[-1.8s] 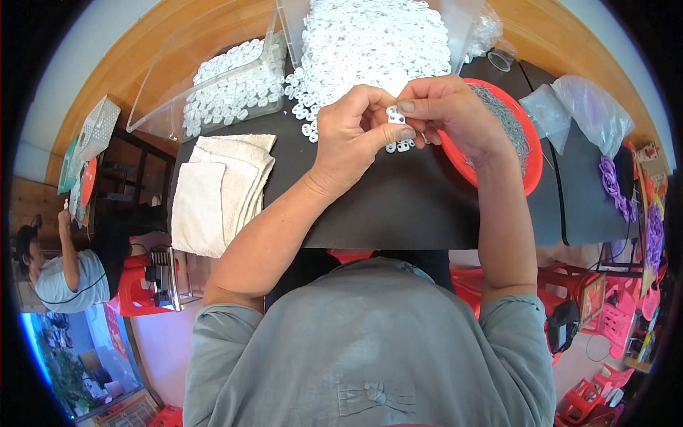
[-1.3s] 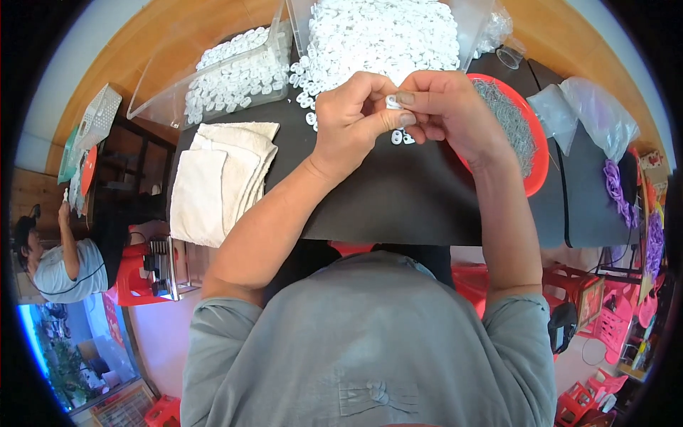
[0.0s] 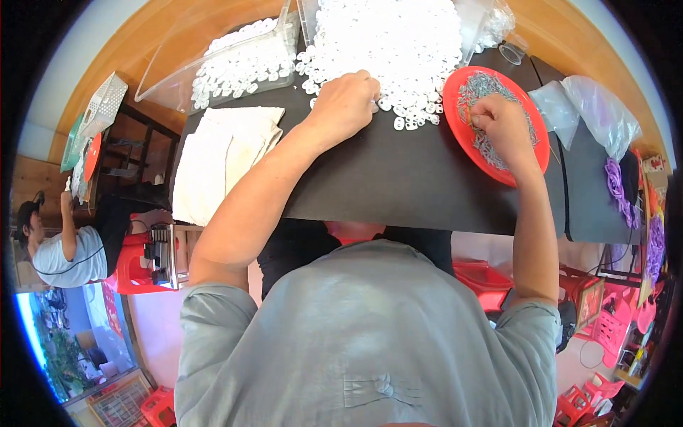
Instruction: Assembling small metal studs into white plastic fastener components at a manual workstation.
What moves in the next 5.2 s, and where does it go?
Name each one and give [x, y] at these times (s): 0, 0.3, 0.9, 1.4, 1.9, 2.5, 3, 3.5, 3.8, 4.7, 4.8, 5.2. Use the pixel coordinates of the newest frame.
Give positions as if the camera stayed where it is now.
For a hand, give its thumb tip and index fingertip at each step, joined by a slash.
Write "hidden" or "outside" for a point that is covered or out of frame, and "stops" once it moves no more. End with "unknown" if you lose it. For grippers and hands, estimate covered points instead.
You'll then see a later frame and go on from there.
white oval plastic fastener: hidden hidden hidden [372, 114] [383, 131] stops
small metal pin: hidden [435, 93] [378, 85] [390, 77] [393, 76] [399, 72] [394, 72] [385, 73] [388, 75] [378, 77] stops
left hand: [373, 104]/[372, 98] [378, 97]/[373, 98] [372, 79]/[374, 89] [361, 96]/[354, 91] [367, 98]/[368, 94] [376, 80]/[379, 85] [390, 85]/[390, 85] [376, 74]/[380, 77] [372, 73]/[376, 74] stops
right hand: [479, 116]/[480, 114] [443, 92]/[444, 94] [382, 86]/[388, 86] [394, 82]/[394, 80] [396, 80]/[397, 78] [400, 78]/[401, 77] [396, 73]/[396, 71] [390, 74]/[388, 76] [391, 76]/[392, 83] [380, 79]/[384, 87] [380, 77]/[384, 86] [389, 79]/[387, 83]

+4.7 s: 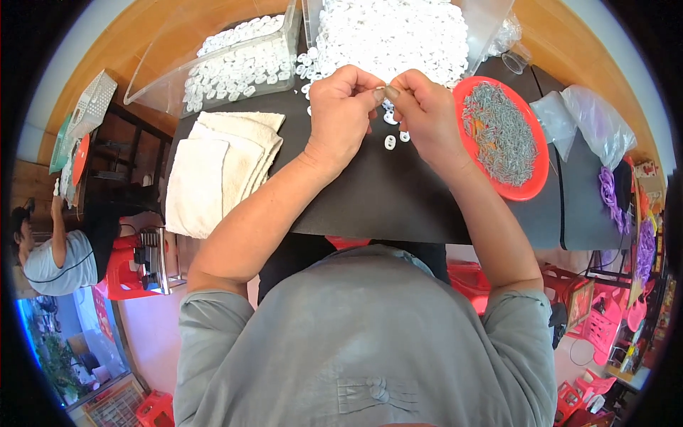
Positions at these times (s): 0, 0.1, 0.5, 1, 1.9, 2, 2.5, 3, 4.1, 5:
white oval plastic fastener: [390, 142] [390, 142] [390, 142] [390, 142] [390, 142] [390, 142] [390, 142] [390, 141] [403, 135] [403, 135]
left hand: [385, 91]/[385, 92] [385, 90]/[385, 90] [384, 87]/[384, 88] [385, 95]/[384, 102] [381, 95]/[381, 103] [381, 96]/[381, 104] [376, 90]/[375, 98] [373, 81]/[374, 85] [391, 88]/[392, 97] [386, 88]/[390, 99]
right hand: [389, 89]/[392, 98] [390, 88]/[392, 97] [398, 90]/[395, 94] [397, 93]/[400, 92] [393, 93]/[393, 93] [392, 94]/[393, 95] [396, 92]/[396, 91] [395, 144]/[401, 136] [411, 90]/[409, 85] [408, 92]/[402, 87]

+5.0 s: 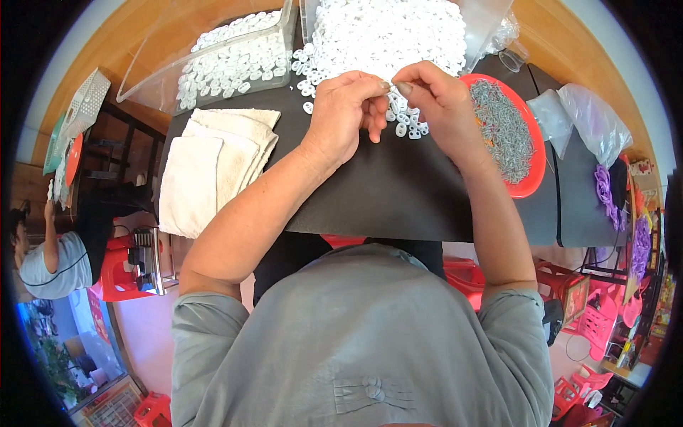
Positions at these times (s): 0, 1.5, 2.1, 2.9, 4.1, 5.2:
white oval plastic fastener: [388, 83] [391, 84] [389, 83] [399, 103] [392, 103] [395, 83]
left hand: [383, 83]/[387, 93] [386, 86]/[385, 93] [382, 83]/[384, 89] [408, 116]/[404, 92] [409, 116]/[393, 96] [390, 86]/[389, 92]
right hand: [406, 87]/[399, 82] [408, 82]/[403, 75] [410, 76]/[401, 81] [410, 94]/[409, 109] [400, 93]/[394, 105] [404, 82]/[400, 82]

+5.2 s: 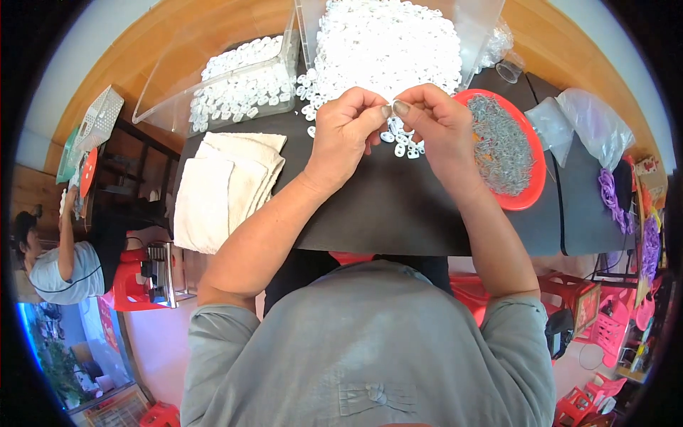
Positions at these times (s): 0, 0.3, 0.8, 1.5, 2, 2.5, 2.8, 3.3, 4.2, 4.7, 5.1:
white oval plastic fastener: [391, 106] [387, 108] [385, 104] [387, 107] [385, 111] [384, 105] [387, 104] [388, 107] [397, 121] [393, 126] [395, 120]
left hand: [386, 108]/[386, 115] [378, 110]/[381, 117] [379, 104]/[381, 112] [387, 108]/[385, 118] [386, 113]/[383, 123] [379, 103]/[378, 114] [381, 104]/[381, 114] [384, 105]/[384, 114] [404, 134]/[403, 108] [402, 142]/[396, 115] [402, 134]/[398, 110]
right hand: [399, 104]/[396, 104] [400, 106]/[397, 108] [401, 104]/[399, 95] [402, 110]/[403, 106] [397, 112]/[397, 110] [407, 102]/[403, 97] [403, 103]/[398, 91] [396, 103]/[393, 93] [409, 109]/[406, 121] [404, 117]/[402, 129] [404, 114]/[403, 125]

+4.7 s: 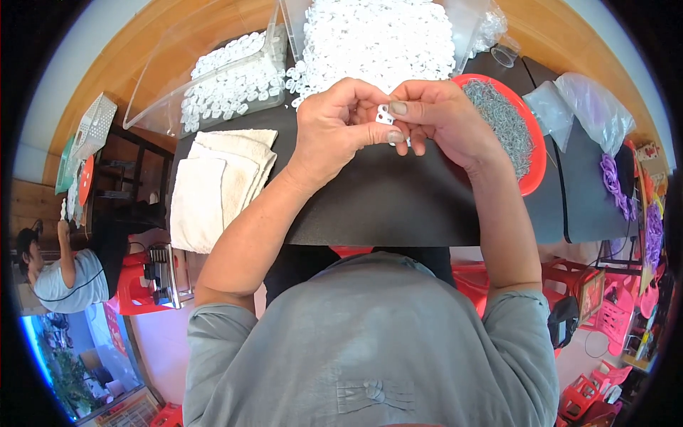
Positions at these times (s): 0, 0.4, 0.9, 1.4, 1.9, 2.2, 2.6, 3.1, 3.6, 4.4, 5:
white oval plastic fastener: [384, 114] [386, 108] [386, 109] [386, 110] [381, 117] [378, 121] [387, 109] [352, 77] hidden hidden hidden
left hand: [394, 131]/[387, 103] [394, 122]/[389, 97] [394, 123]/[390, 99] [397, 129]/[386, 106] [398, 132]/[381, 114] [395, 132]/[377, 116] [399, 122]/[383, 103] [366, 86]/[342, 71] [284, 27]/[273, 18] [385, 124]/[378, 119] [393, 109]/[390, 118]
right hand: [394, 105]/[393, 117] [395, 102]/[394, 113] [396, 102]/[397, 115] [395, 101]/[396, 118] [389, 107]/[390, 124] [388, 113]/[389, 127] [398, 94]/[399, 114] [419, 88]/[423, 102] [467, 114]/[472, 104] [465, 98]/[471, 98] [405, 114]/[407, 110]

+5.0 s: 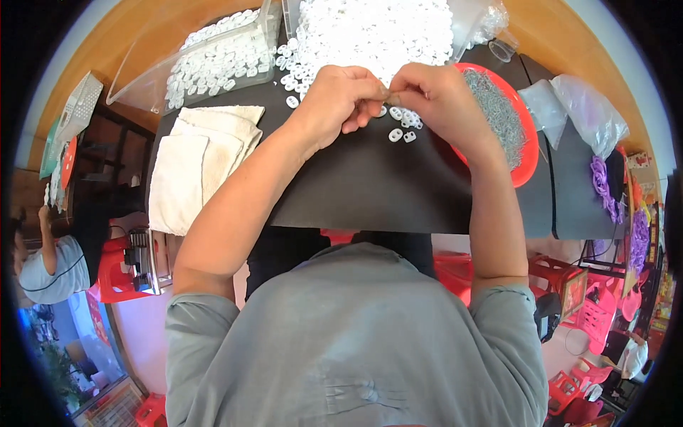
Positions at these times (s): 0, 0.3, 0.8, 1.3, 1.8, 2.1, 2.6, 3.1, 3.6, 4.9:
small metal pin: [387, 96] [384, 85] [414, 54] [407, 56] [399, 59] [379, 60] [373, 66] [377, 68] stops
left hand: [385, 89]/[382, 98] [380, 80]/[378, 92] [411, 146]/[407, 135] [406, 139]/[403, 135] [370, 69]/[380, 76] [357, 56]/[367, 62] [363, 64]/[369, 69] [364, 69]/[368, 72] [366, 72]/[369, 74] [358, 69]/[361, 70]
right hand: [398, 95]/[400, 92] [395, 87]/[398, 85] [419, 59]/[419, 55] [412, 61]/[412, 57] [405, 60]/[403, 60] [381, 57]/[381, 67] [378, 63]/[376, 74] [380, 68]/[381, 78] stops

